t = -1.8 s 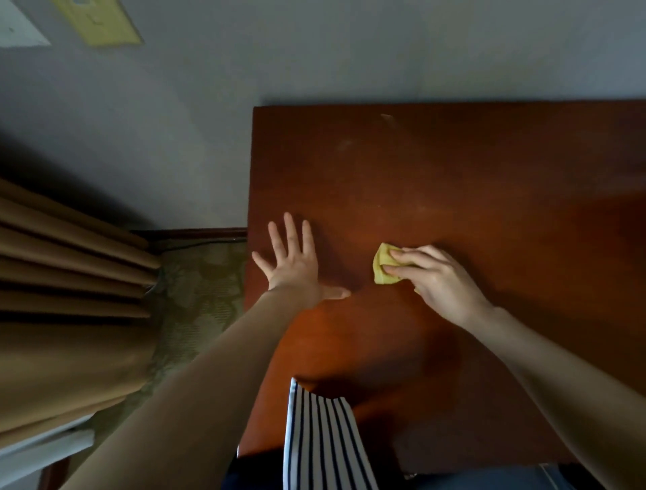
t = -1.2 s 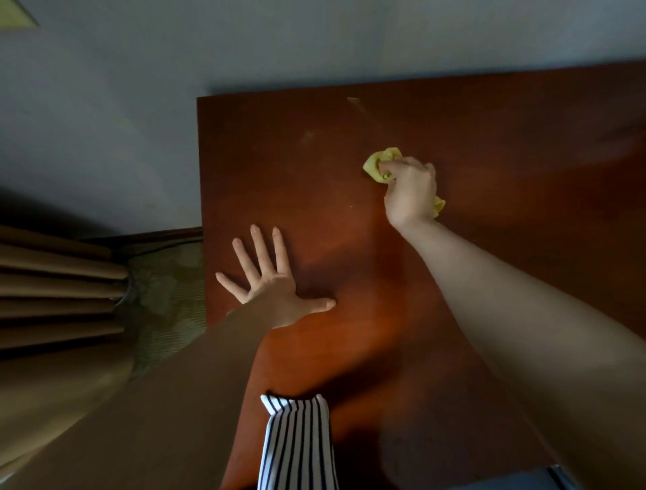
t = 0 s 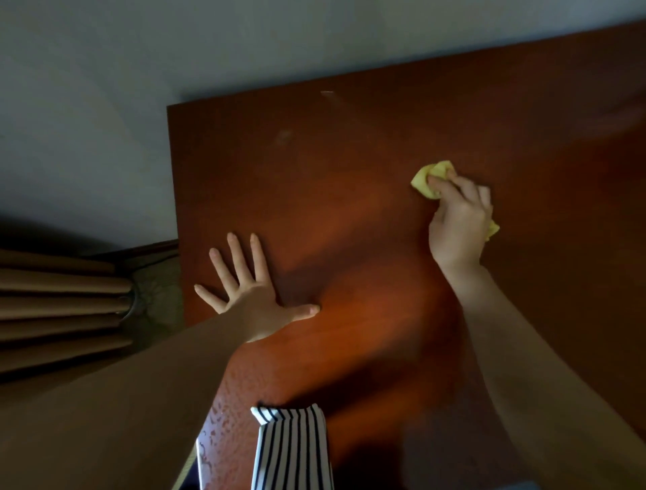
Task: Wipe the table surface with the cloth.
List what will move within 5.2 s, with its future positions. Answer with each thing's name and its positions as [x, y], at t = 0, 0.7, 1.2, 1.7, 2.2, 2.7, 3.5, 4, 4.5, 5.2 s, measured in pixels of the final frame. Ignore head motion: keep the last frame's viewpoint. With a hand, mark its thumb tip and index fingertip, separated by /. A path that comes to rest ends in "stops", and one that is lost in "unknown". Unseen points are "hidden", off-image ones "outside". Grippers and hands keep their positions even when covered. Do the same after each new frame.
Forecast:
yellow cleaning cloth: [448, 192] [349, 175] [354, 234] [359, 91] [291, 142] [346, 196] [313, 111] [326, 223] [285, 122] [238, 183]
right hand: [449, 200]/[434, 176] [348, 188]/[323, 169] [376, 246]/[336, 242] [377, 100]/[352, 83] [295, 150]/[262, 139] [371, 204]/[333, 203] [316, 128]/[289, 104] [347, 234]/[297, 236] [298, 132]/[268, 122] [240, 191]/[202, 186]

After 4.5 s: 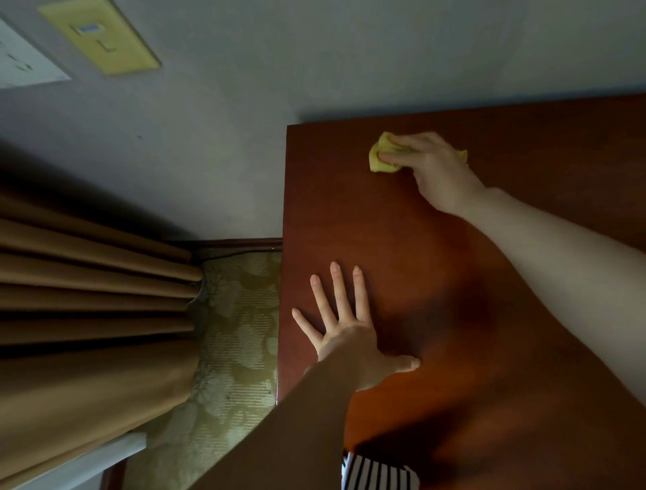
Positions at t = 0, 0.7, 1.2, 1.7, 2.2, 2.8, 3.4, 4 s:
yellow cleaning cloth: [404, 154] [348, 211] [394, 174] [344, 126] [309, 219] [458, 183] [496, 180] [487, 401]
right hand: [415, 165]/[386, 151] [349, 220]/[314, 210] [419, 193]/[389, 178] [341, 133]/[316, 117] [310, 232]/[275, 228] [483, 202]/[446, 182] [501, 201]/[473, 168] [507, 423]/[449, 397]

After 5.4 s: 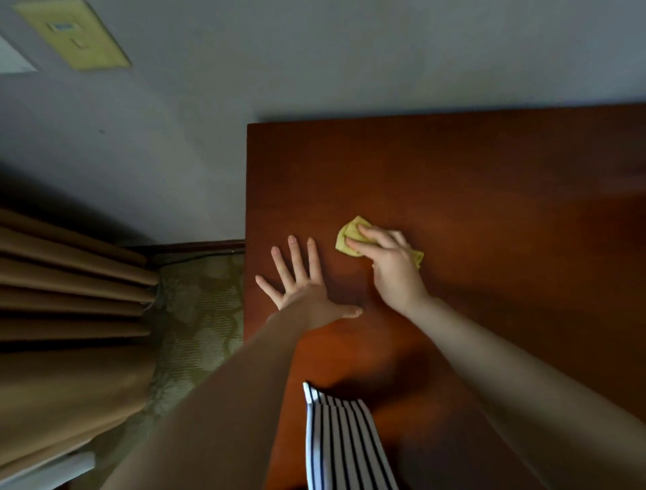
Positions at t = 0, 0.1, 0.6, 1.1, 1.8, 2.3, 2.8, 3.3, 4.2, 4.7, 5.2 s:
yellow cleaning cloth: [371, 242] [374, 263] [398, 355] [335, 340] [345, 326] [390, 360] [400, 351] [394, 336] [287, 237] [341, 367] [403, 282]
left hand: [365, 312]/[308, 235] [360, 309]/[307, 235] [361, 334]/[358, 338] [285, 322]/[301, 325] [281, 339]/[280, 318] [308, 339]/[371, 318] [277, 344]/[282, 334] [311, 382]/[246, 320] [282, 365]/[254, 315] [292, 389]/[255, 315] [284, 384]/[257, 312]
right hand: [382, 260]/[350, 238] [385, 282]/[350, 259] [404, 352]/[376, 330] [399, 331]/[382, 289] [354, 316]/[348, 284] [391, 357]/[385, 329] [425, 339]/[449, 304] [360, 369]/[354, 322] [261, 256]/[244, 233] [322, 409]/[298, 379] [389, 297]/[368, 269]

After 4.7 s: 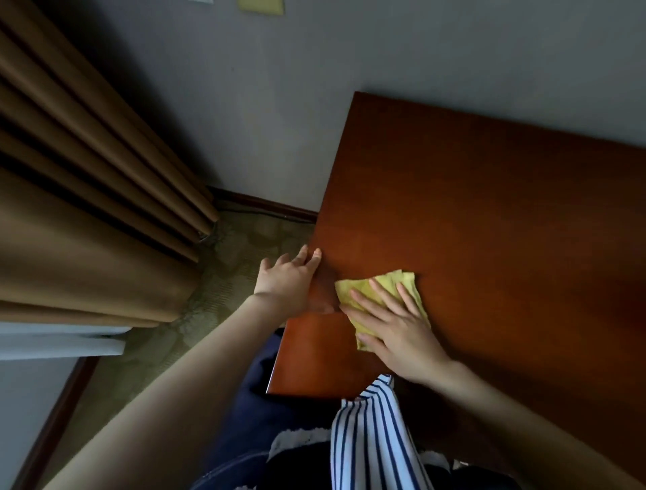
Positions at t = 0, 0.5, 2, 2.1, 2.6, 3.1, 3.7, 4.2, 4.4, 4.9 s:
yellow cleaning cloth: [382, 306] [458, 255] [512, 282] [525, 263] [540, 210] [426, 289] [628, 472] [531, 452] [445, 435] [301, 381]
left hand: [336, 309]/[320, 243] [330, 304]/[322, 242] [391, 278]/[380, 203] [396, 280]/[378, 207] [392, 263]/[379, 207] [376, 267]/[379, 224] [402, 374]/[412, 318] [302, 398]/[342, 325] [263, 380]/[304, 314] [251, 347]/[285, 289]
right hand: [357, 333]/[341, 305] [440, 266]/[429, 236] [490, 295]/[478, 263] [503, 274]/[493, 243] [510, 201]/[511, 178] [400, 299]/[387, 270] [606, 462]/[590, 419] [497, 427]/[518, 399] [412, 416]/[434, 384] [264, 376]/[278, 344]

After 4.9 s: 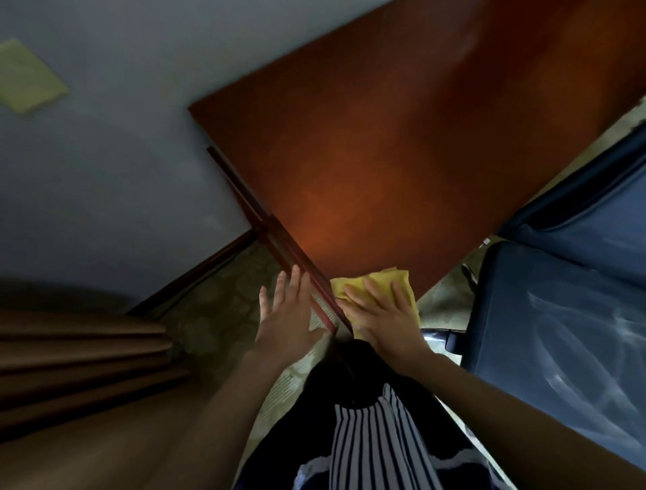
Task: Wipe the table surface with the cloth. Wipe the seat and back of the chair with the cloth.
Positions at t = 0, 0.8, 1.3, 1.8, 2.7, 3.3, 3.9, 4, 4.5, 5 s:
yellow cleaning cloth: [376, 299] [310, 218] [441, 190] [466, 152] [397, 300] outside outside outside outside outside
left hand: [326, 324]/[302, 267] [305, 258]/[270, 218] [359, 263]/[327, 214] [355, 254]/[333, 215] [367, 277]/[361, 281] outside unknown
right hand: [355, 324]/[338, 301] [296, 239]/[278, 217] [424, 203]/[413, 182] [442, 155]/[438, 137] [384, 302]/[369, 279] outside unknown

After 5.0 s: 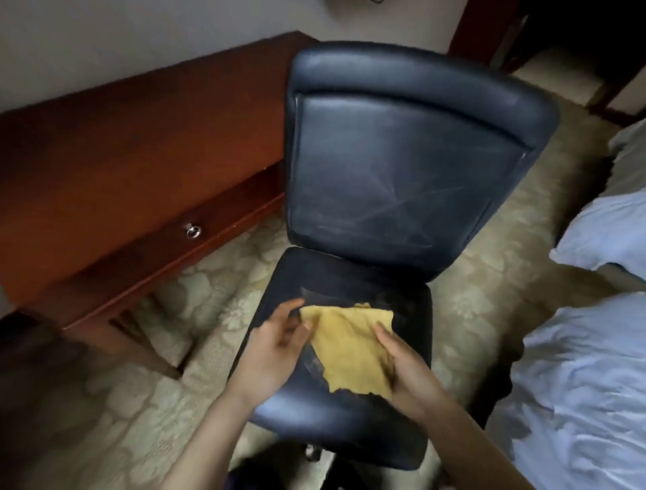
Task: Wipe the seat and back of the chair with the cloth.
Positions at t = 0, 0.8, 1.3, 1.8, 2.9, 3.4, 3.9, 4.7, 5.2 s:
yellow cleaning cloth: [350, 348] [340, 314] [392, 351] [417, 376] [363, 421] [385, 374] [339, 416] [448, 377] [387, 427]
black leather office chair: [368, 258] [369, 269] [354, 281] [330, 290] [329, 309] stops
left hand: [308, 321]/[308, 300] [270, 381]/[241, 358] [291, 412]/[254, 385] [295, 419]/[277, 418] [340, 466]/[304, 410] [340, 466]/[303, 405] [335, 465]/[301, 408] [337, 467]/[299, 403] [338, 467]/[300, 402]
right hand: [373, 326]/[353, 320] [344, 310]/[336, 305] [395, 346]/[391, 333] [417, 388]/[418, 376] [355, 447]/[344, 427] [369, 383]/[362, 365] [330, 435]/[318, 418] [435, 381]/[437, 365] [366, 445]/[369, 424]

